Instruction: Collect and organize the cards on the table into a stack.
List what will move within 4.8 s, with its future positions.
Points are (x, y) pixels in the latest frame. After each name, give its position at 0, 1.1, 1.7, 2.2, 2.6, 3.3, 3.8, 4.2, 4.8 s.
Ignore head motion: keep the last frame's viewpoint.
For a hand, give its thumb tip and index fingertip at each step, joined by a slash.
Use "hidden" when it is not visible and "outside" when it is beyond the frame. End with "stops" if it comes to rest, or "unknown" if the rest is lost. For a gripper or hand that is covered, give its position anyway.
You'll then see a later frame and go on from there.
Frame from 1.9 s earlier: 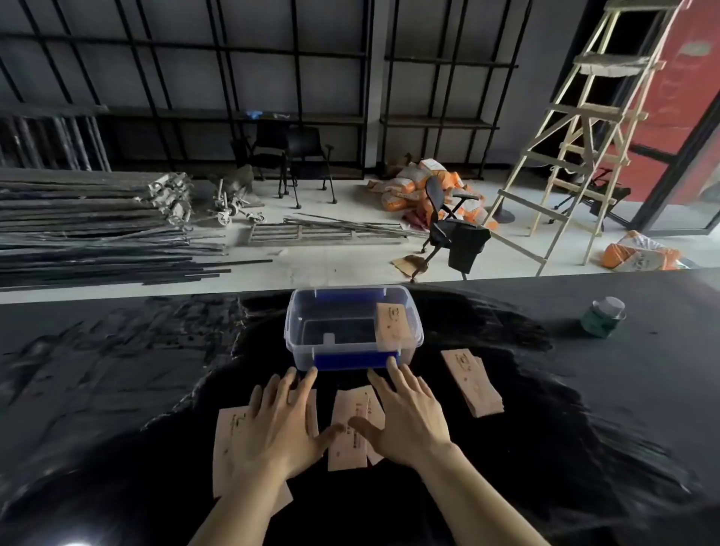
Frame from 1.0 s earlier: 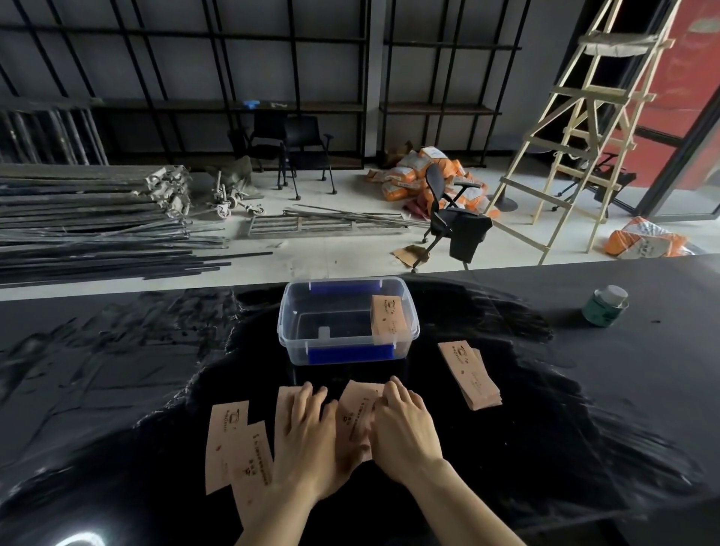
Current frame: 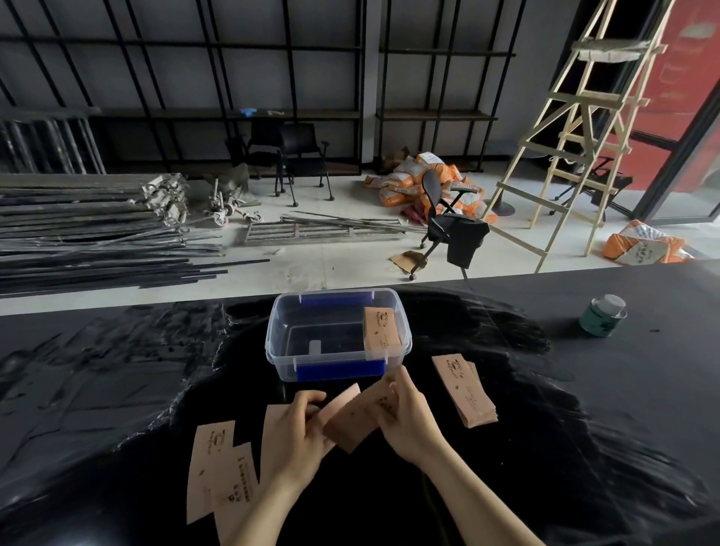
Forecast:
stack of brown cards: (358, 414) (343, 417) (348, 417) (343, 413) (337, 412) (332, 416) (328, 412) (323, 415) (320, 417)
brown printed card: (207, 466) (207, 466) (207, 466) (207, 466) (221, 439) (300, 403) hidden hidden hidden
brown printed card: (236, 492) (236, 492) (236, 492) (236, 492) (233, 498) (229, 467) (225, 444) (217, 448) (271, 406)
brown printed card: (274, 433) (298, 414) hidden hidden hidden hidden hidden hidden hidden
left hand: (325, 418)/(327, 400) (311, 442)/(294, 388) (326, 400)/(340, 376) (317, 398)/(320, 386) (261, 460)/(214, 430) (295, 399)/(306, 388) (302, 403)/(304, 377) (289, 417)/(294, 382) (258, 414)/(274, 394)
right hand: (374, 410)/(378, 383) (360, 422)/(349, 392) (359, 420)/(347, 389) (360, 414)/(351, 388) (356, 414)/(347, 387) (347, 418)/(340, 386) (348, 408)/(342, 391) (347, 409)/(340, 390) (339, 416)/(334, 395)

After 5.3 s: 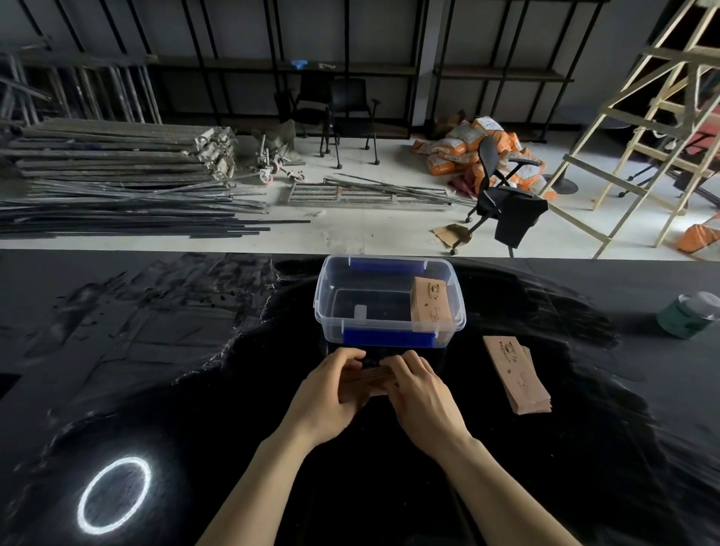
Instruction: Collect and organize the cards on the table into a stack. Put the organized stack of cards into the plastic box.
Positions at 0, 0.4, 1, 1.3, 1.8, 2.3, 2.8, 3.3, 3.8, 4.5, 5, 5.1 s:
stack of brown cards: (369, 382) (376, 379) (457, 355) (507, 347) (506, 358) (515, 364) (423, 365) (397, 377) (398, 379) (398, 373) (388, 379) (384, 387)
left hand: (363, 394)/(368, 358) (370, 387)/(382, 358) (456, 371)/(450, 358) (514, 357)/(493, 353) (516, 356)/(485, 360) (523, 374)/(503, 369) (414, 394)/(416, 351) (365, 348)/(392, 355) (370, 363)/(386, 368) (371, 352)/(417, 366) (383, 402)/(379, 363) (372, 402)/(381, 366)
right hand: (384, 382)/(382, 359) (385, 381)/(382, 360) (468, 360)/(484, 343) (524, 347)/(528, 341) (524, 353)/(542, 352) (530, 370)/(527, 348) (441, 389)/(438, 346) (433, 346)/(399, 348) (430, 352)/(393, 363) (447, 342)/(395, 351) (458, 337)/(418, 345) (427, 337)/(411, 348)

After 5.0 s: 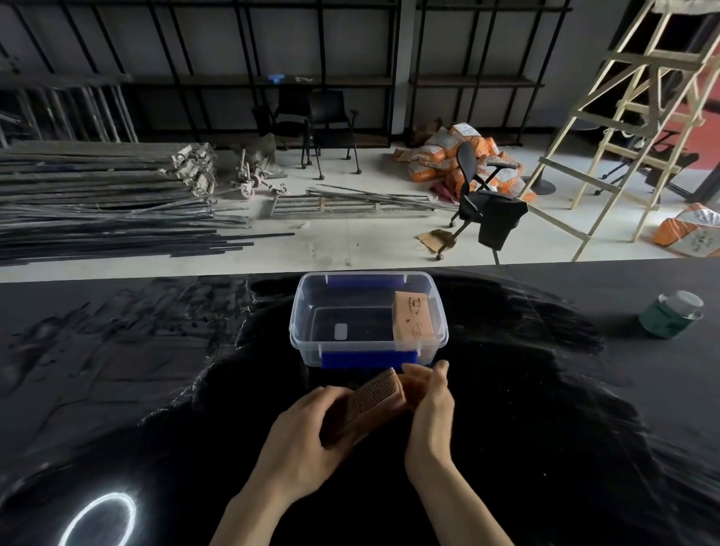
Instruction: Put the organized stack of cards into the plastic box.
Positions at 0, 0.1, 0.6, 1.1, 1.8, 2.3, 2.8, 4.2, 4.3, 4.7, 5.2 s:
stack of brown cards: (369, 405) (366, 415) (363, 413) (359, 406) (357, 408) (361, 409) (352, 370) (354, 319) (364, 318) (388, 355) (394, 367)
clear plastic box with blue latches: (369, 320) (369, 320) (369, 320) (369, 320) (369, 320) (369, 320) (369, 320) (374, 331) (376, 338) (383, 362) (380, 365)
left hand: (364, 432)/(359, 389) (354, 432)/(361, 391) (331, 380)/(344, 377) (316, 375)/(332, 372) (332, 372)/(343, 381) (348, 422)/(370, 381) (367, 391)/(341, 367) (354, 307)/(340, 308) (365, 305)/(345, 307) (388, 351)/(368, 349) (404, 370)/(364, 353)
right hand: (440, 356)/(399, 366) (408, 358)/(392, 370) (395, 372)/(386, 396) (388, 369)/(380, 392) (394, 368)/(380, 391) (398, 367)/(379, 393) (354, 382)/(364, 359) (390, 379)/(398, 337) (394, 391)/(402, 349) (409, 418)/(412, 387) (427, 373)/(433, 347)

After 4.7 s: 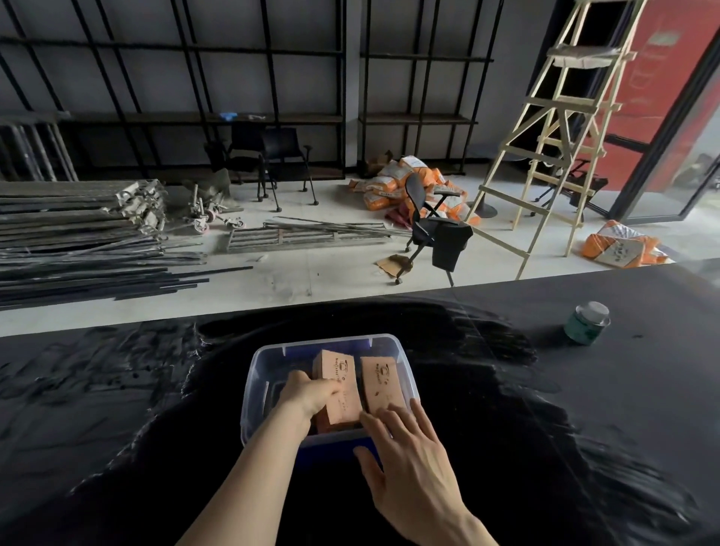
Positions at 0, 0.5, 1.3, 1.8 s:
stack of brown cards: (339, 388) (346, 400) stops
left hand: (338, 384)/(319, 384) (355, 401)/(316, 388) (333, 407)/(334, 398) (348, 406)/(333, 368)
right hand: (358, 450)/(361, 418) (373, 403)/(379, 376) (366, 379)/(382, 342) (368, 382)/(381, 346)

